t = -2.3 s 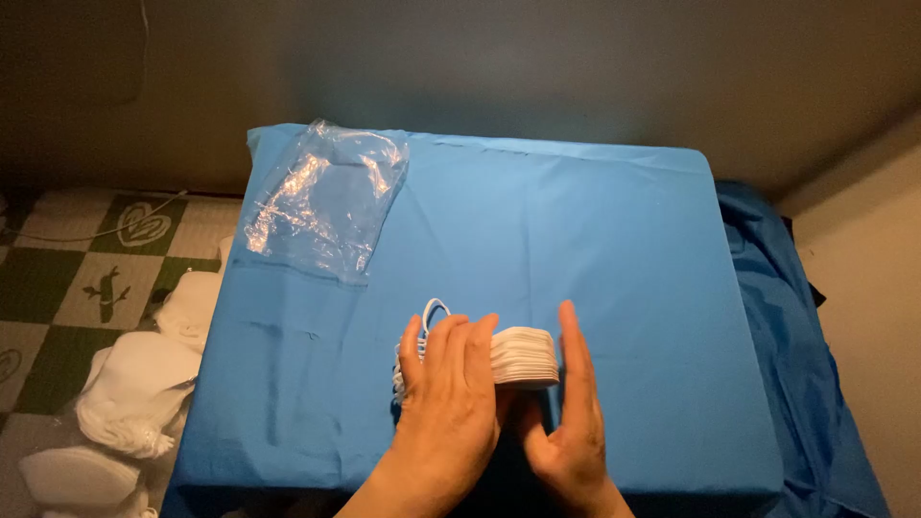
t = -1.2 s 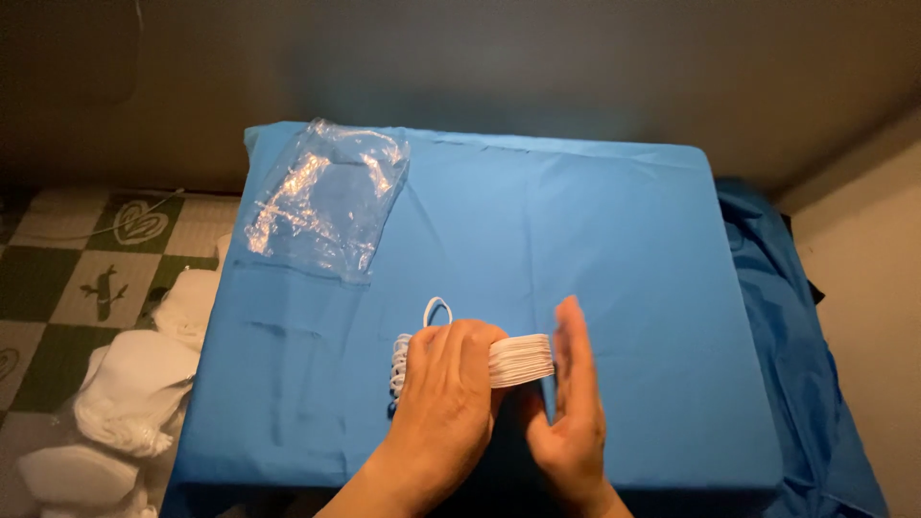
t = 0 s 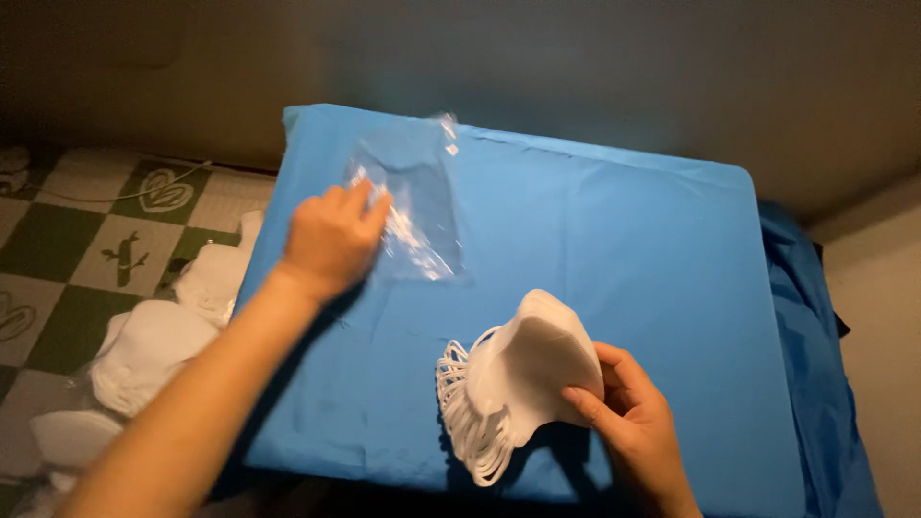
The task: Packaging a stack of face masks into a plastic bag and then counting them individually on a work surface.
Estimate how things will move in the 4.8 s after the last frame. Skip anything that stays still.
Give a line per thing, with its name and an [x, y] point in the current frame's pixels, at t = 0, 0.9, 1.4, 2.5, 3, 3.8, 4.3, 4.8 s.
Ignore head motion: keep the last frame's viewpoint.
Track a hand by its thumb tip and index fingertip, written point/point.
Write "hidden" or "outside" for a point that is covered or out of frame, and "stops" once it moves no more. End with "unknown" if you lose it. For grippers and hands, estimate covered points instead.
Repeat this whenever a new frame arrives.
stack of white face masks: [521, 381] [475, 361] [489, 326] [508, 286] [507, 285] [493, 245] [483, 228] [475, 243]
clear plastic bag: [410, 201] [514, 241] [509, 236] [508, 230] [504, 229] [482, 241] [481, 243] [471, 261]
left hand: [362, 209]/[383, 199] [483, 267]/[495, 244] [481, 277]/[436, 231] [452, 290]/[443, 247] [446, 295]/[440, 251] [465, 332]/[428, 260] [466, 336]/[446, 256] [399, 199]/[379, 192]
right hand: [568, 393]/[572, 354] [512, 352]/[496, 328] [541, 314]/[537, 288] [544, 308]/[485, 272] [531, 306]/[478, 271] [497, 287]/[461, 229] [495, 269]/[462, 223] [502, 305]/[490, 282]

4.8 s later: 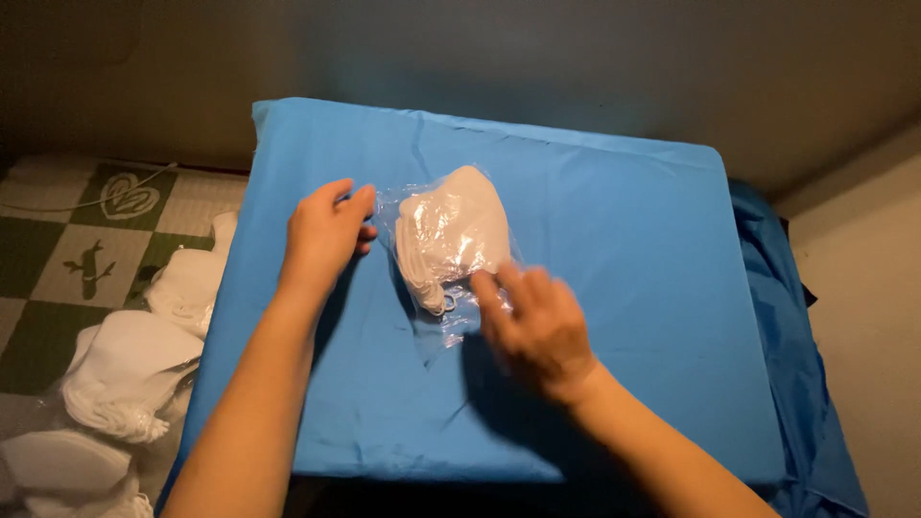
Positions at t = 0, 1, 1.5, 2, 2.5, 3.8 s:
stack of white face masks: [453, 233] [466, 216] [475, 219] [482, 232] [482, 239] [477, 243]
clear plastic bag: [450, 252] [462, 237] [468, 237] [475, 250] [476, 258] [475, 249]
left hand: [373, 193]/[353, 187] [432, 252]/[445, 223] [419, 259]/[435, 227] [443, 289]/[471, 238] [461, 308]/[468, 255] [440, 301]/[436, 298]
right hand: [484, 294]/[471, 271] [496, 263]/[486, 229] [492, 278]/[469, 254] [501, 300]/[475, 273] [504, 330]/[489, 299] [518, 301]/[513, 300]

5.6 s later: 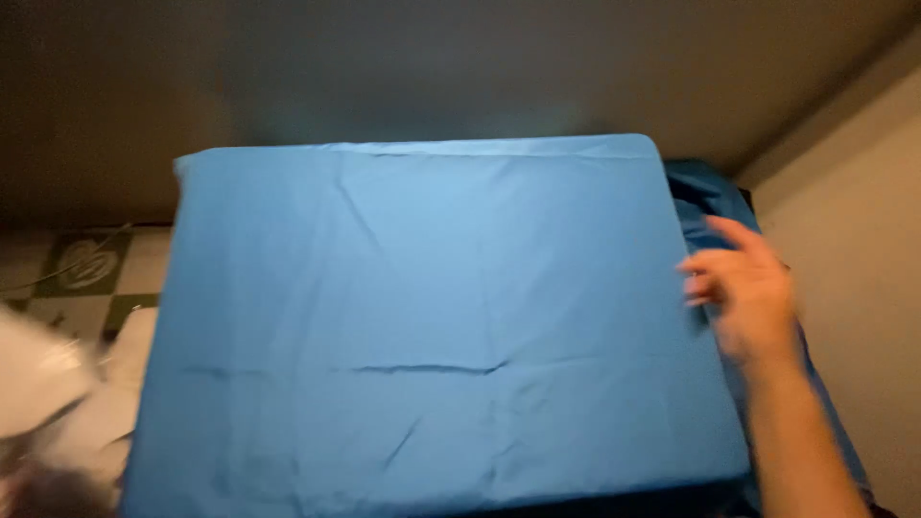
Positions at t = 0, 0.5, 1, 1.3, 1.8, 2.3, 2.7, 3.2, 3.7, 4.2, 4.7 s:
stack of white face masks: hidden [621, 263] [635, 281] [718, 213] [637, 230] [593, 230] [592, 250] [562, 248] [562, 248] [583, 246] [595, 246]
clear plastic bag: hidden [618, 260] [644, 273] [712, 202] [642, 209] [607, 210] [620, 213] [644, 117] [406, 208] [292, 216] [283, 219]
right hand: [702, 270]/[711, 229] [637, 285]/[653, 294] [645, 299]/[656, 289] [772, 225]/[784, 198] [700, 214]/[686, 200] [655, 190]/[646, 188] [659, 174]/[651, 179] [718, 87]/[693, 90] [499, 167]/[496, 114] [592, 271]/[656, 227] [612, 263]/[671, 211]

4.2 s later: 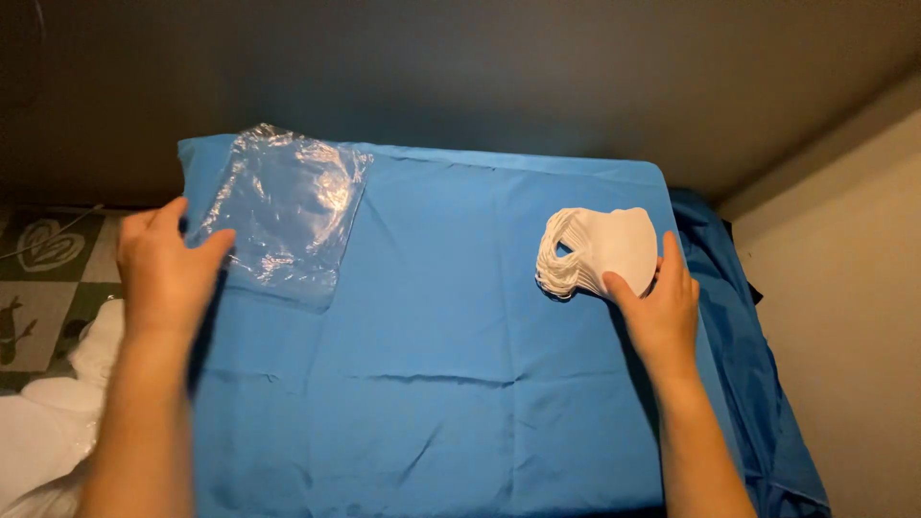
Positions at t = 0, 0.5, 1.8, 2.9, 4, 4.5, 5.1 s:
stack of white face masks: [600, 253] [611, 254] [623, 248] stops
left hand: [231, 234]/[187, 201] [416, 273]/[413, 240] [400, 264]/[416, 253] [443, 301]/[413, 225] [416, 292]/[410, 278] [412, 278]/[411, 269] [407, 279]/[411, 270]
right hand: [611, 280]/[674, 236] [629, 272]/[689, 220] [644, 272]/[678, 234] [532, 291]/[543, 255] [584, 285]/[580, 260] [638, 263]/[667, 242] [638, 263]/[669, 237]

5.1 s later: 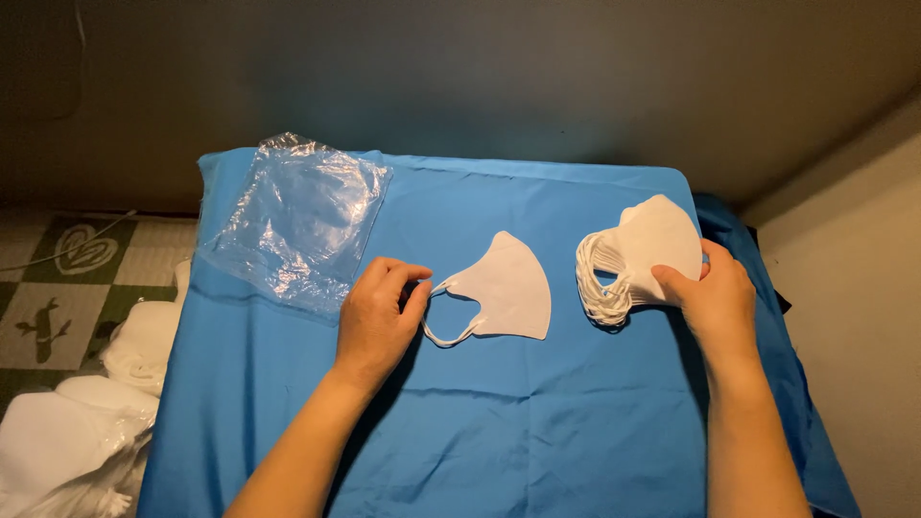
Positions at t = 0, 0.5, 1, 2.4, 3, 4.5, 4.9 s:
white face mask: [656, 248] [644, 231] [516, 276] [503, 283] [506, 286] hidden hidden
left hand: [424, 285]/[427, 276] [436, 282]/[436, 257] [445, 295]/[445, 261] [425, 299]/[438, 272] [422, 284]/[434, 265] [435, 285]/[434, 253] [435, 294]/[436, 266]
right hand: [659, 271]/[693, 244] [670, 264]/[668, 250] [562, 285]/[568, 248] [544, 296]/[536, 277] [668, 263]/[698, 249] [558, 295]/[559, 259] [543, 297]/[533, 279]

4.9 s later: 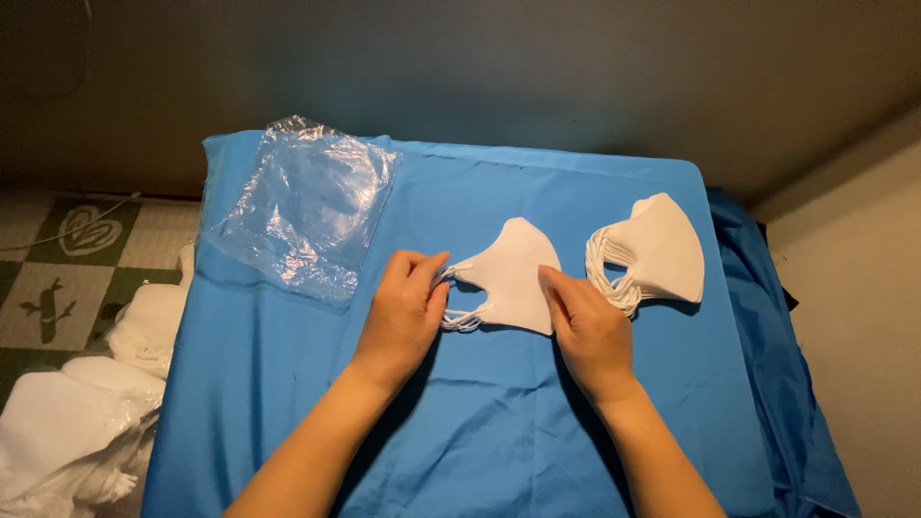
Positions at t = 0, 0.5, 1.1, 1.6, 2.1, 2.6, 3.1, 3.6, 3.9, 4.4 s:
white face mask: hidden hidden [659, 248] [659, 246] [668, 243] [663, 239] [662, 239] [670, 232] [555, 272] [515, 275]
left hand: [441, 285]/[443, 256] [439, 289]/[443, 262] [437, 281]/[444, 256] [437, 283]/[444, 257] [437, 281]/[443, 255] [439, 281]/[443, 257] [441, 283]/[444, 258] [448, 280]/[449, 254] [483, 310]/[459, 230] [443, 278]/[448, 257]
right hand: [550, 290]/[540, 271] [615, 275]/[610, 262] [668, 266]/[696, 243] [686, 263]/[699, 250] [718, 255]/[717, 232] [703, 263]/[695, 243] [702, 256]/[694, 241] [721, 245]/[723, 241] [619, 283]/[622, 269] [555, 280]/[542, 260]

